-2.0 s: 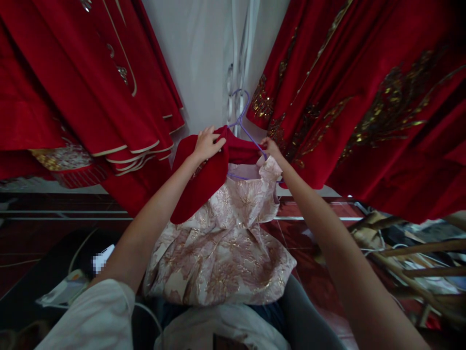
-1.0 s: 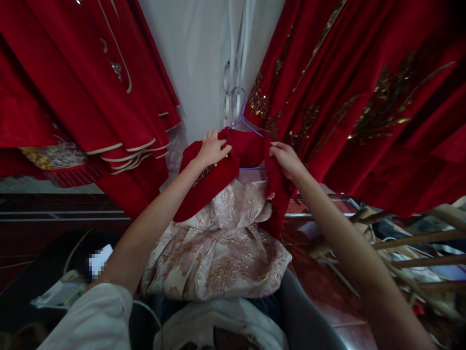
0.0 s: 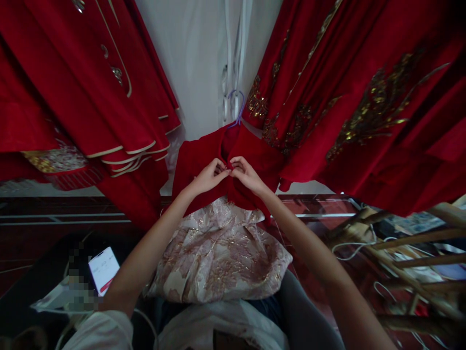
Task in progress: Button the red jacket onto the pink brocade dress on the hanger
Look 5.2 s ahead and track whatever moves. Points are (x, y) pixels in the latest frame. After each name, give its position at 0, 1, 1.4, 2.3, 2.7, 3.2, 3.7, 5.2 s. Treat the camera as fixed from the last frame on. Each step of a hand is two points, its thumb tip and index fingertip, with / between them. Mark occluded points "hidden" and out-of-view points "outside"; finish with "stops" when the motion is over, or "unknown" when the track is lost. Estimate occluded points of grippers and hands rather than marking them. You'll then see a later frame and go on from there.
left hand: (228, 172)/(225, 170) (229, 175)/(227, 170) (230, 173)/(230, 170) (237, 192)/(229, 184) (246, 190)/(248, 188) (238, 184)/(237, 173) (268, 214)/(265, 215) (205, 176)/(206, 170)
right hand: (232, 172)/(232, 164) (231, 169)/(230, 165) (233, 171)/(231, 163) (240, 188)/(248, 172) (269, 176)/(266, 173) (266, 177)/(264, 175) (267, 178)/(265, 176) (241, 186)/(246, 186)

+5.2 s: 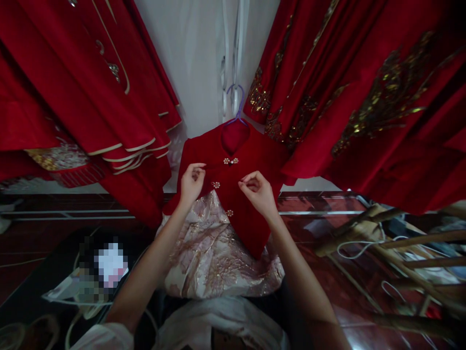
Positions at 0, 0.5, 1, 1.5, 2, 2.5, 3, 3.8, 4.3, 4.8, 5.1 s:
red jacket: (233, 175) (234, 172) (231, 171) (224, 169) (236, 172) (235, 172) (233, 170) (230, 174) stops
left hand: (204, 173)/(205, 167) (202, 176)/(198, 170) (200, 175)/(197, 169) (202, 168)/(202, 169) (203, 166)/(204, 168) (206, 171)/(204, 169) (191, 176)/(195, 175) (196, 201)/(194, 197) (200, 206)/(199, 202) stops
right hand: (240, 183)/(245, 184) (215, 186)/(219, 181) (220, 185)/(226, 179) (217, 174)/(222, 169) (210, 168)/(207, 160) (210, 168)/(205, 162) (218, 179)/(211, 175) (222, 204)/(225, 194) (203, 205)/(202, 201) stops

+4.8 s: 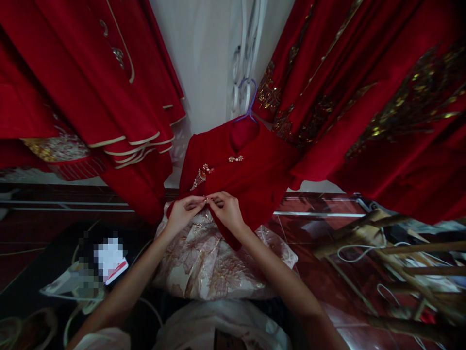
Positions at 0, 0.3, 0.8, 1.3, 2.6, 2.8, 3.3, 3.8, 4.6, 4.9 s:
left hand: (205, 206)/(204, 200) (204, 208)/(204, 202) (203, 203)/(202, 195) (207, 205)/(208, 203) (209, 171)/(209, 168) (210, 172)/(209, 169) (211, 167)/(212, 167) (239, 160)/(239, 156) (241, 158)/(240, 156) (240, 158)/(233, 160)
right hand: (210, 200)/(206, 198) (210, 202)/(206, 201) (225, 197)/(220, 194) (224, 197)/(219, 195) (228, 198)/(223, 196) (228, 199)/(223, 197) (229, 199)/(224, 197) (231, 198)/(226, 196) (232, 198)/(227, 196) (239, 174)/(241, 163)

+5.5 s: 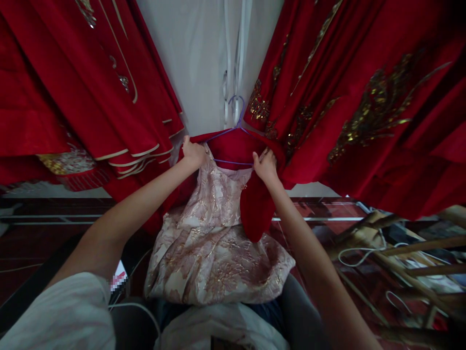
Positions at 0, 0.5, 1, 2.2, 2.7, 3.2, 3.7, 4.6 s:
red jacket: (237, 153) (236, 153) (193, 186) (193, 186) (193, 186) (193, 186) (193, 186) hidden
left hand: (208, 151)/(204, 158) (201, 148)/(197, 149) (202, 143)/(202, 152) (239, 183)/(236, 185) (237, 187)/(236, 188) (235, 179)/(236, 182) (183, 170)/(186, 171) (187, 169)/(190, 176)
right hand: (255, 152)/(265, 150) (271, 142)/(275, 151) (279, 145)/(277, 152) (285, 159)/(286, 161) (302, 160)/(303, 163) (274, 149)/(277, 154) (278, 145)/(282, 152) (282, 140)/(291, 147)

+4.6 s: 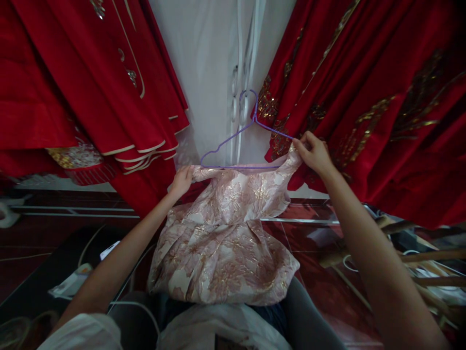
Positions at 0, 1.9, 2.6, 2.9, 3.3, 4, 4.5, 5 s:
red jacket: hidden hidden (201, 181) (199, 176) (194, 165) (202, 174) (199, 171) (198, 170)
purple hanger: (253, 127) (253, 128) (253, 128) (253, 128) (251, 128) (246, 129) stops
left hand: (193, 166)/(195, 173) (202, 186)/(200, 184) (194, 193)/(195, 190) unknown
right hand: (293, 139)/(302, 147) (292, 143)/(299, 148) (292, 143)/(300, 148) (292, 142)/(300, 148) (292, 143)/(300, 149) (270, 144)/(276, 154) (240, 157)/(239, 161) (236, 158)/(235, 161)

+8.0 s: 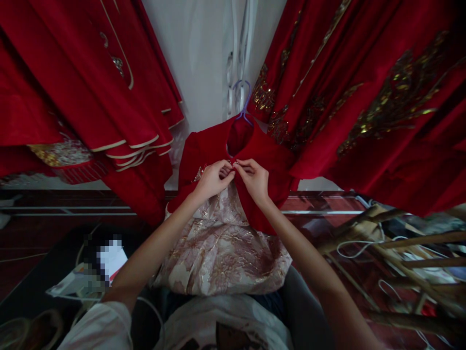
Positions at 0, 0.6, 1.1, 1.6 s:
left hand: (233, 174)/(234, 171) (234, 171)/(234, 173) (220, 185)/(219, 171) (214, 199)/(213, 185)
right hand: (237, 165)/(236, 163) (237, 168)/(236, 160) (245, 190)/(248, 175) (249, 182)/(254, 186)

